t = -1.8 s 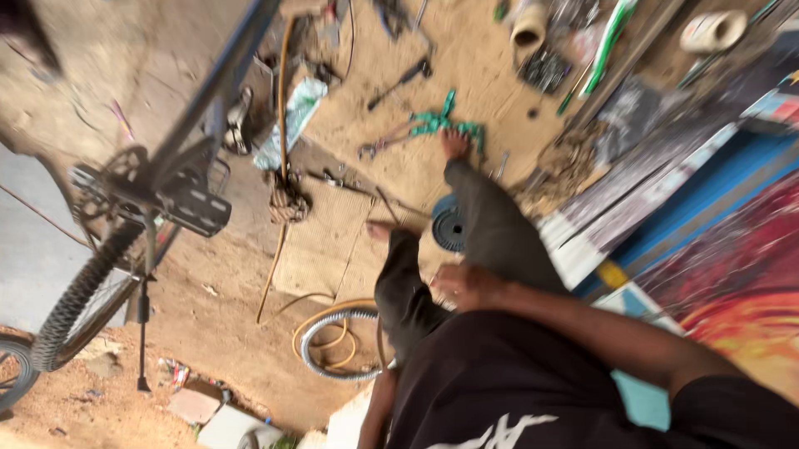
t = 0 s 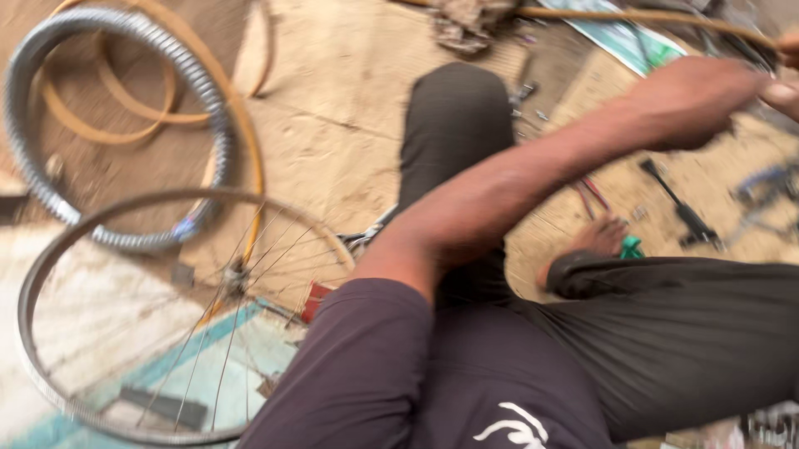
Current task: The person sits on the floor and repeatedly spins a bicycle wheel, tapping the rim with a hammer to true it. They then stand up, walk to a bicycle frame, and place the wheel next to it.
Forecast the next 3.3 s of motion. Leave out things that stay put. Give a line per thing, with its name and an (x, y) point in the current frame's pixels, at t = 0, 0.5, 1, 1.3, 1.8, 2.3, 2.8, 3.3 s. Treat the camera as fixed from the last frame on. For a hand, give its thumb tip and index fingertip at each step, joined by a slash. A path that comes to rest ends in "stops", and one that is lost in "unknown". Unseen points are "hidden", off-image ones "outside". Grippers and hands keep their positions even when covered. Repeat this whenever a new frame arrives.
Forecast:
bicycle tire in silver wrapping: (119, 127) (119, 127) (119, 127) (124, 157) (147, 159) (57, 47) outside outside
left hand: (736, 104)/(772, 83) outside unknown
right hand: (714, 80)/(724, 52) (600, 76)/(603, 56) (609, 82)/(613, 67) (623, 88)/(626, 78) (597, 84)/(600, 72) (567, 38)/(569, 22) (539, 3)/outside (542, 58)/(544, 38)

